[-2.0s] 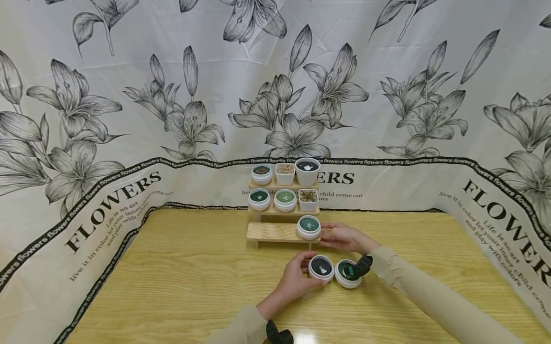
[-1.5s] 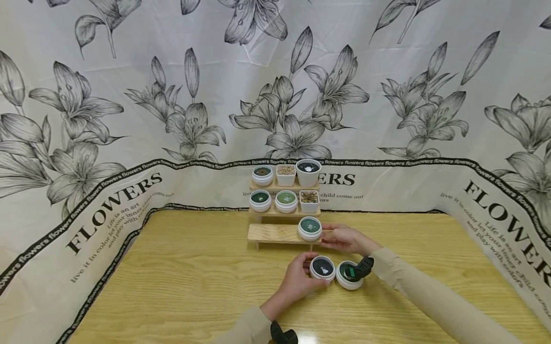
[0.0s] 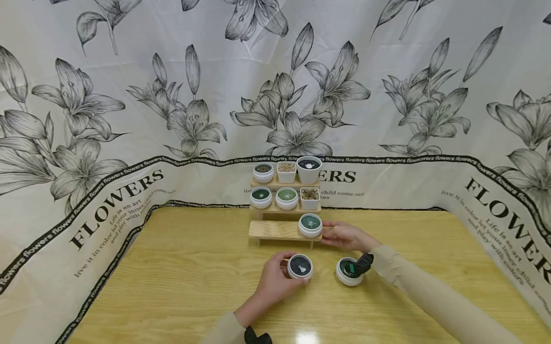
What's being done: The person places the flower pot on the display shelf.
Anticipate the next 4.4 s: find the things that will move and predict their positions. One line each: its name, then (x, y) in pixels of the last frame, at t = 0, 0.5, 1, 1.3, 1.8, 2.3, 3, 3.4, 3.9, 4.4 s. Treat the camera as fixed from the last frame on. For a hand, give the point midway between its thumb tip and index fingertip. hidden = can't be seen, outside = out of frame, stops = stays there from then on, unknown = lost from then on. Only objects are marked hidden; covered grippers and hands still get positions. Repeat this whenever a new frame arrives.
round white pot with dark navy top: (300, 268) (289, 252) (288, 235) (287, 230) (286, 227) stops
left hand: (311, 266) (299, 250) (297, 234) (297, 229) (295, 225) (293, 225) (294, 224) (293, 223) (290, 226) (289, 238)

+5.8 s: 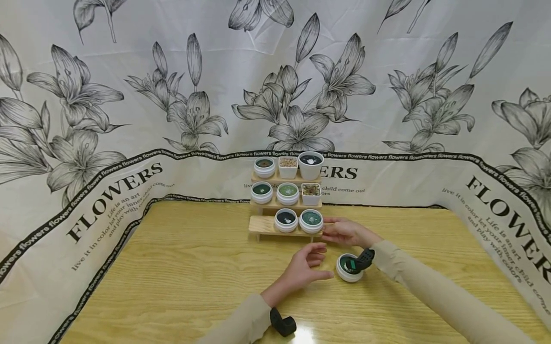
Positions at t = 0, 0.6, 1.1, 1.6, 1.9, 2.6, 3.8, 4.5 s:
round white pot with green and white top: (349, 268) (349, 268) (349, 268) (349, 268) (348, 269) (330, 271) (287, 264) (261, 257)
left hand: (337, 257) (350, 263) (354, 265) (357, 266) (356, 268) (340, 270) (299, 264) (272, 255)

